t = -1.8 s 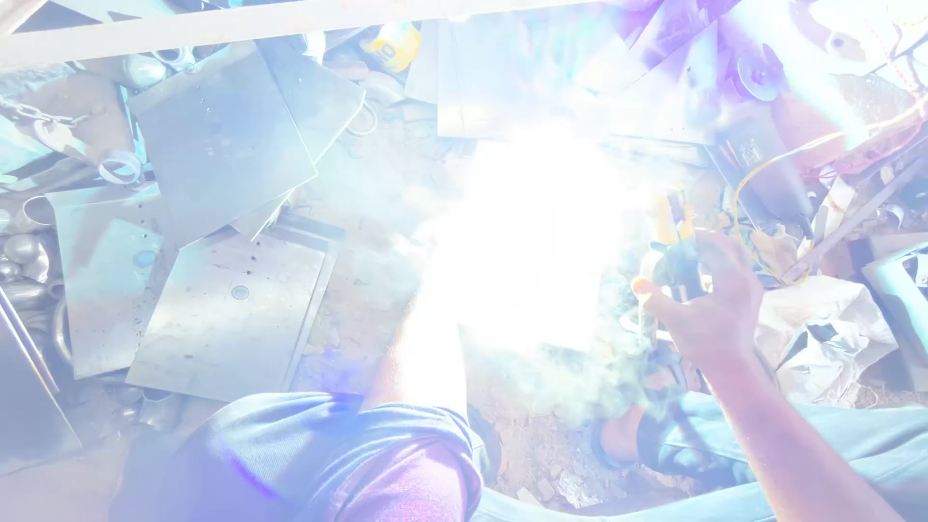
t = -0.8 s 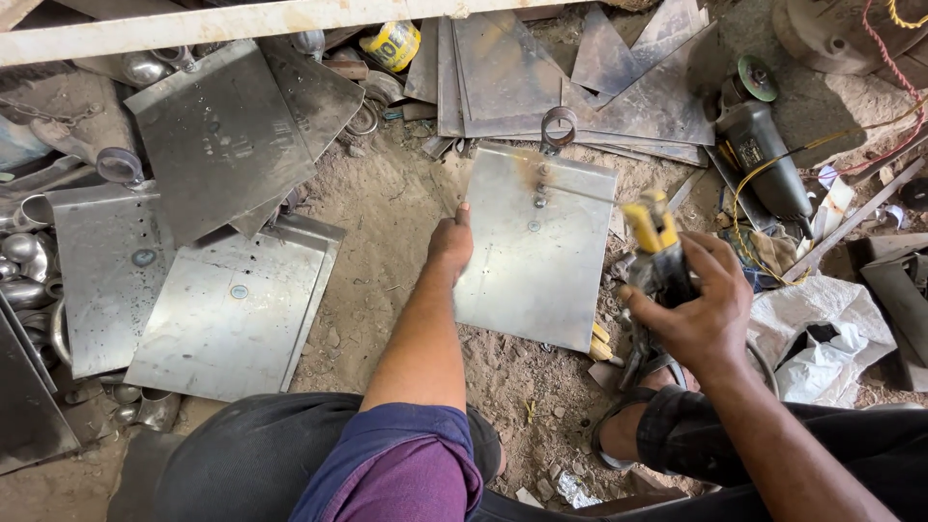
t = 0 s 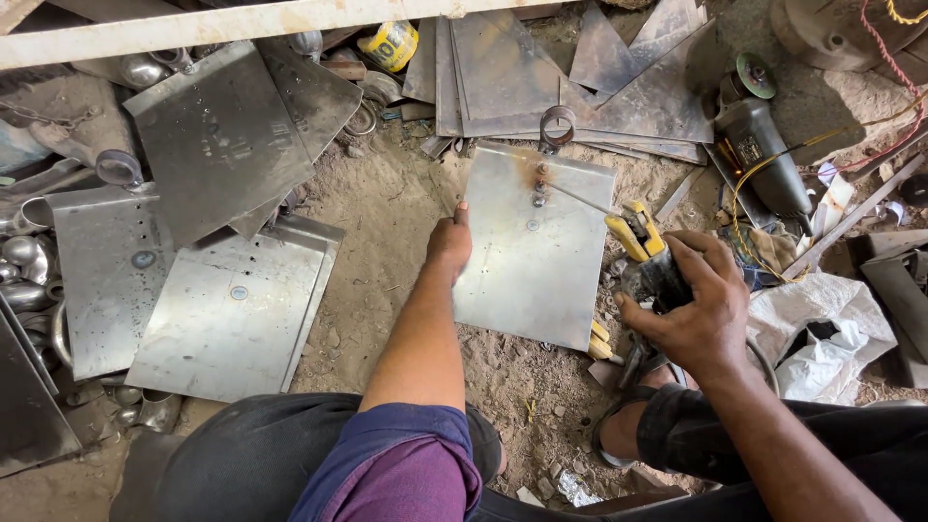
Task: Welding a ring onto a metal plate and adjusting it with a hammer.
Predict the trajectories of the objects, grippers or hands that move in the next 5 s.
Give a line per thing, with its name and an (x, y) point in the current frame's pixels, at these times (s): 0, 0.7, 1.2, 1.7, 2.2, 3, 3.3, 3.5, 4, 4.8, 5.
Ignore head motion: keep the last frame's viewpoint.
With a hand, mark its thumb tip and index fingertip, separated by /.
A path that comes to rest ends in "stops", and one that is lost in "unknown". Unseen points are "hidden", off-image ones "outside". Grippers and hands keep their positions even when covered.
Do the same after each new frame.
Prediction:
yellow and black welding electrode holder with rod: (651, 258) (658, 255) (651, 256) (679, 244) (661, 255) stops
right hand: (625, 297)/(666, 236) (628, 294)/(681, 237) (622, 297)/(664, 237) (642, 282)/(686, 250) (628, 296)/(676, 244) stops

